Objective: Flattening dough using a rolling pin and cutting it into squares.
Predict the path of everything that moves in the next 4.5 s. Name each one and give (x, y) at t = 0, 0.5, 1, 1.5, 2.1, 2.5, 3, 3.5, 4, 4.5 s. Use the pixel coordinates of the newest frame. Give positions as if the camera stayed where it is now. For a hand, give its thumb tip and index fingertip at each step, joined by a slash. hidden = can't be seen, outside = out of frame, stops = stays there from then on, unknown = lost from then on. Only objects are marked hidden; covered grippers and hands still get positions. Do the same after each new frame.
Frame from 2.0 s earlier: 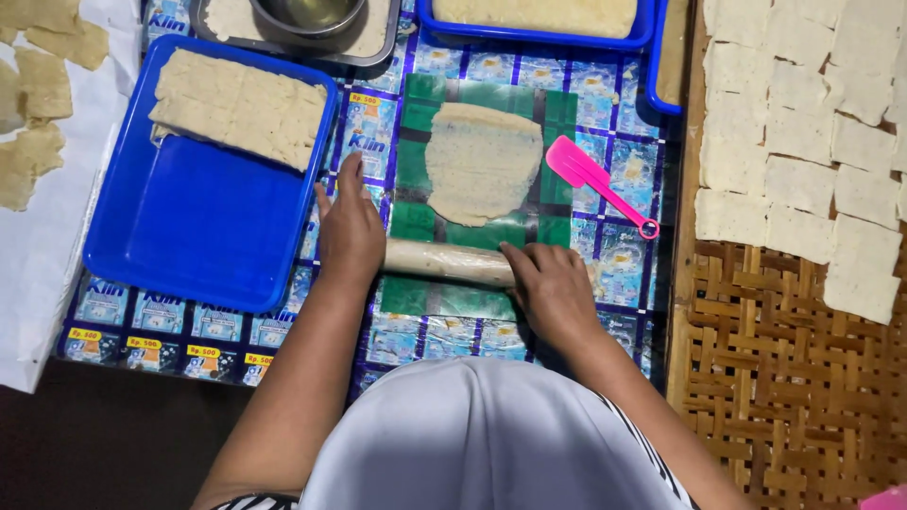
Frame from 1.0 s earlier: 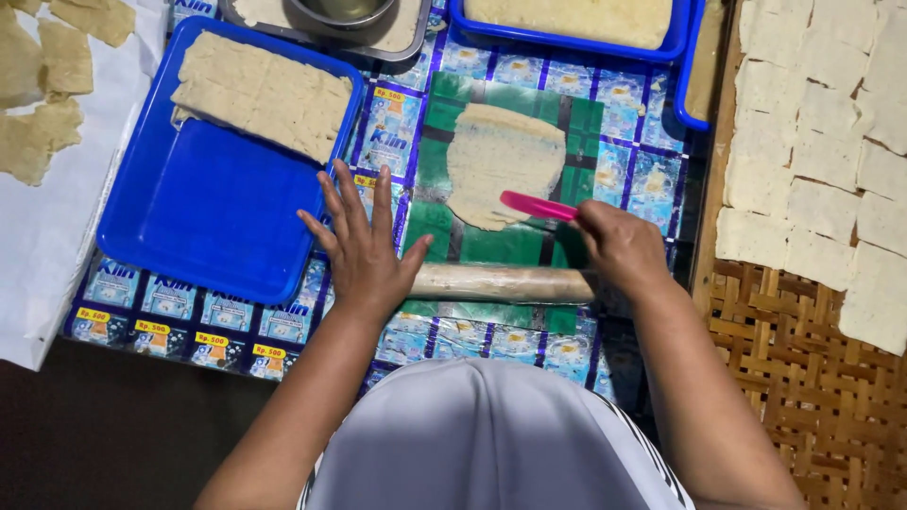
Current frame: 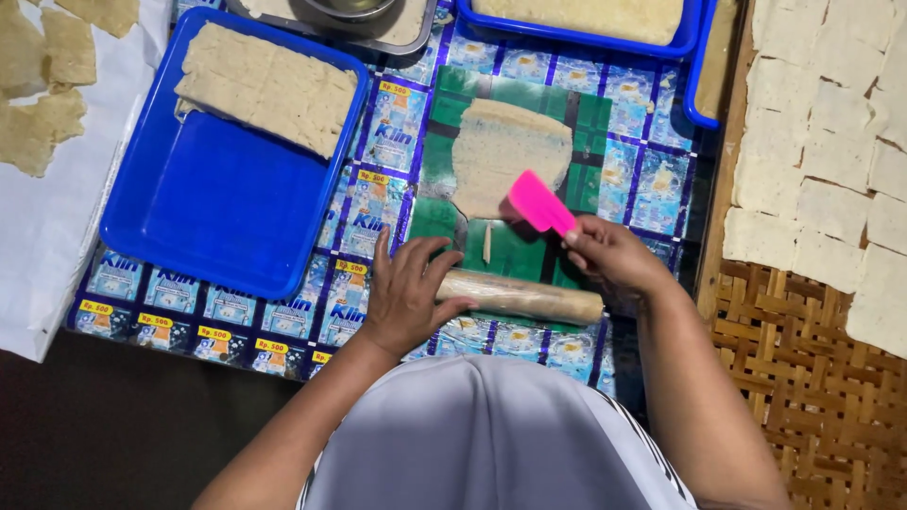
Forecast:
wooden rolling pin: (499, 295) (492, 302) (498, 309) (497, 308) (496, 309) (492, 309) (501, 297) (532, 182) (525, 202) (530, 157)
bright pink spatula: (563, 224) (528, 251) (613, 252) (579, 256) (604, 279) (576, 242) (641, 288) (653, 263) stops
small sliver of dough: (488, 245) (489, 254) (515, 226) (547, 220) (564, 214) hidden hidden hidden hidden hidden
left hand: (479, 302)/(461, 254) (461, 313)/(464, 273) (451, 315)/(465, 277) (461, 316)/(465, 278) (466, 315)/(464, 279) (461, 321)/(464, 281) (439, 299)/(446, 260) (508, 185)/(505, 138) (495, 190)/(496, 143) (492, 106)/(488, 56)
right hand: (569, 236)/(571, 244) (539, 267)/(543, 259) (608, 275)/(614, 274) (590, 280)/(591, 274) (594, 292)/(600, 302) (572, 260)/(579, 260) (602, 277)/(608, 255) (586, 168)/(605, 147) (569, 194)/(614, 160) (584, 103)/(615, 74)

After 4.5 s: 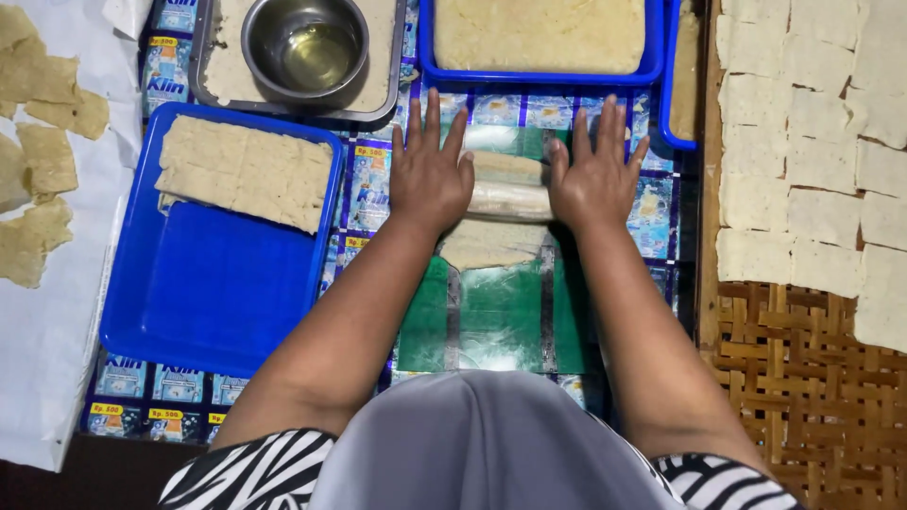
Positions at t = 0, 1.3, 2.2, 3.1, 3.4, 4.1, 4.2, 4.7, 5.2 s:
wooden rolling pin: (510, 201) (510, 243) (501, 223) (496, 183) (502, 208) (470, 328) (470, 328) (470, 328) (483, 334)
left hand: (467, 157)/(458, 109) (454, 224)/(451, 174) (466, 241)/(456, 195) (464, 178)/(456, 133) (466, 213)/(460, 169) (408, 235)/(484, 218) (423, 250)/(499, 236) (438, 302)/(457, 264) (441, 299)/(428, 255)
right hand: (557, 145)/(585, 112) (572, 224)/(592, 181) (543, 216)/(580, 173) (539, 169)/(576, 125) (536, 236)/(557, 184) (452, 356)/(450, 280) (457, 338)/(449, 268) (639, 315)/(645, 282) (648, 312)/(670, 285)

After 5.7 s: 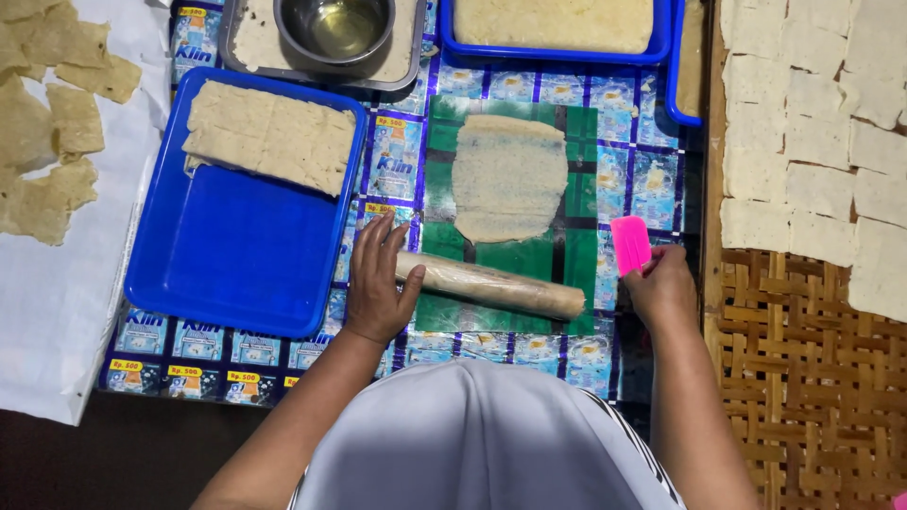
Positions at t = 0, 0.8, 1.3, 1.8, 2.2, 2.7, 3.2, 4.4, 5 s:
wooden rolling pin: (480, 285) (482, 282) (480, 280) (479, 280) (476, 280) (465, 282) (477, 318) (477, 337) (477, 330)
bright pink spatula: (641, 273) (619, 214) (604, 212) (590, 211) (567, 212) (515, 209) (602, 254) (571, 262) (572, 230)
left hand: (425, 265)/(408, 223) (427, 263)/(417, 228) (427, 262)/(417, 227) (425, 263)/(416, 227) (425, 264)/(413, 229) (426, 267)/(420, 235) (436, 280)/(426, 278) (430, 306)/(429, 300) (432, 304)/(430, 298)
right hand: (635, 275)/(654, 258) (591, 213)/(592, 203) (574, 213)/(573, 207) (563, 215)/(559, 208) (543, 217)/(534, 209) (485, 215)/(483, 209) (605, 217)/(619, 226) (571, 226)/(582, 233) (572, 195)/(583, 202)

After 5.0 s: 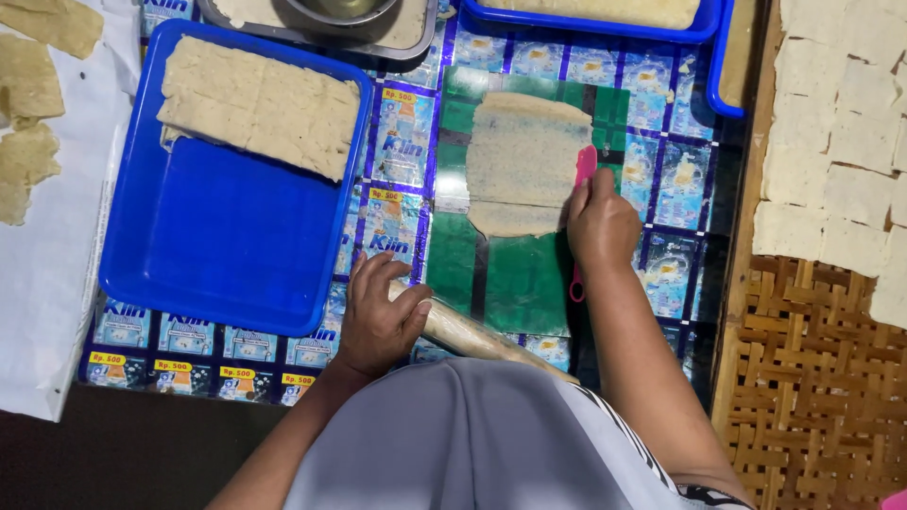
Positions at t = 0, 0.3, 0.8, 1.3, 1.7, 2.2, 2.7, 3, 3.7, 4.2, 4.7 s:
wooden rolling pin: (479, 340) (476, 336) (470, 344) (461, 356) (457, 356) (455, 349) (453, 347) (453, 348) (471, 356) stops
bright pink spatula: (581, 222) (580, 190) (558, 213) (499, 272) (492, 270) (494, 246) (496, 197) (529, 182) (656, 171) (644, 173) (606, 169)
left hand: (429, 302)/(428, 293) (431, 300)/(427, 290) (429, 306)/(422, 300) (421, 306)/(415, 303) (419, 308)/(414, 305) (420, 306)/(413, 305) (420, 308)/(414, 306) stops
right hand: (584, 184)/(594, 192) (580, 152)/(593, 157) (560, 173)/(573, 182) (499, 234)/(511, 244) (493, 233)/(504, 241) (493, 210)/(505, 212) (495, 160)/(508, 162) (526, 138)/(544, 144) (621, 165)/(616, 163) (611, 163)/(606, 163) (574, 163)/(567, 158)

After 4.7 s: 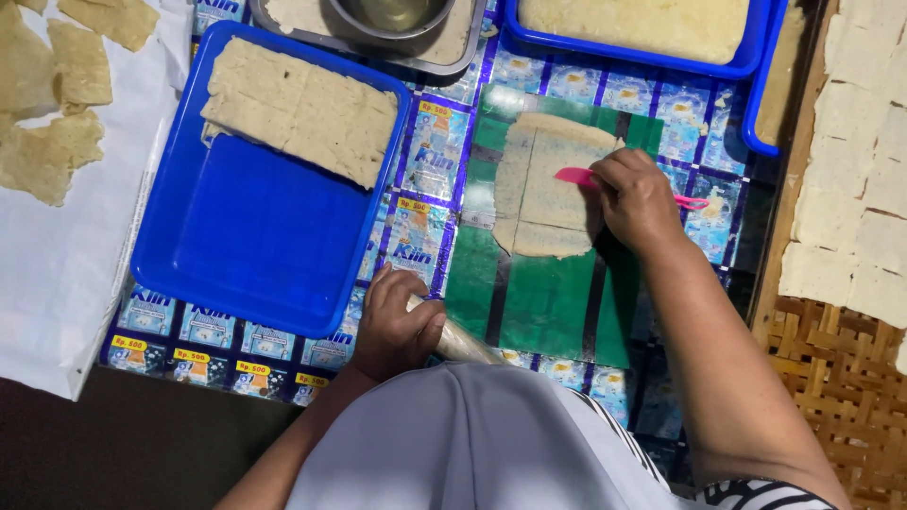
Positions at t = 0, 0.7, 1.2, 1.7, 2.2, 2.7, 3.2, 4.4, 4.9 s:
wooden rolling pin: (482, 356) (477, 361) (479, 383) (475, 395) (474, 390) (477, 386) (479, 381) (485, 371) (485, 370)
bright pink spatula: (631, 190) (641, 200) (614, 304) (566, 305) (529, 297) (608, 299) (625, 237) (606, 181) (603, 183)
wide strip of dough trimming: (548, 241) (548, 241) (548, 241) (535, 247) (474, 253) (492, 252) stops
right hand: (600, 182)/(593, 177) (625, 162)/(628, 165) (596, 275)/(605, 284) (548, 272)/(560, 274) (524, 292)/(531, 272) (611, 270)/(607, 271) (628, 208)/(625, 212) (593, 191)/(587, 176) (584, 184)/(578, 178)

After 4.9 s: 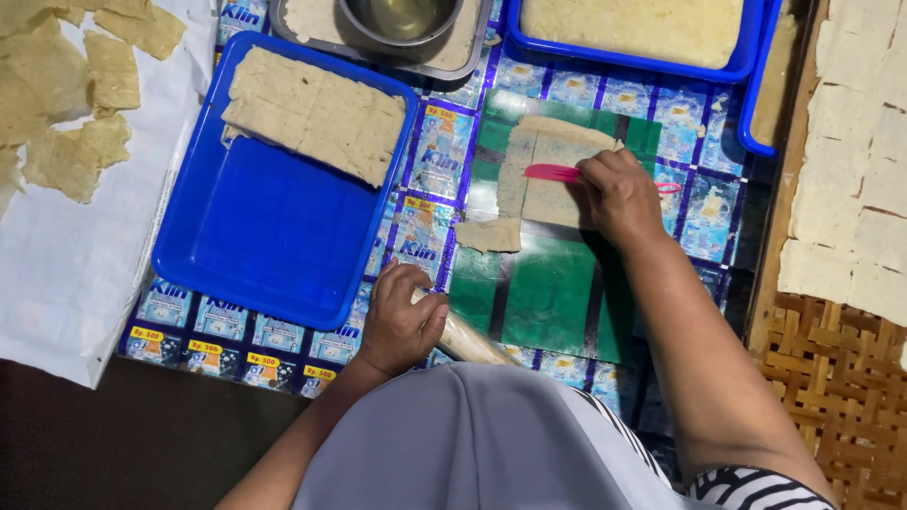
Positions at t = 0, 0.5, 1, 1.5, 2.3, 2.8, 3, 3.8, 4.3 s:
bright pink spatula: (601, 180) (632, 191) (631, 265) (609, 270) (579, 263) (539, 249) (565, 241) (642, 259) (812, 353)
cut rectangle of dough: (558, 203) (558, 203) (558, 203) (558, 203) (546, 204) (497, 184) (494, 181) (563, 241) (708, 326)
left hand: (447, 305)/(442, 303) (447, 304)/(443, 304) (449, 307)/(446, 302) (487, 292)/(489, 244) (545, 194)/(533, 192) (473, 174)/(475, 163) (477, 164)/(478, 156) (552, 262)/(552, 221) (680, 319)/(675, 302)
right hand: (583, 182)/(577, 175) (618, 187)/(615, 191) (634, 249)/(627, 263) (607, 253)/(601, 268) (569, 253)/(572, 261) (532, 242)/(530, 253) (544, 249)/(553, 246) (624, 255)/(608, 242) (786, 340)/(766, 329)

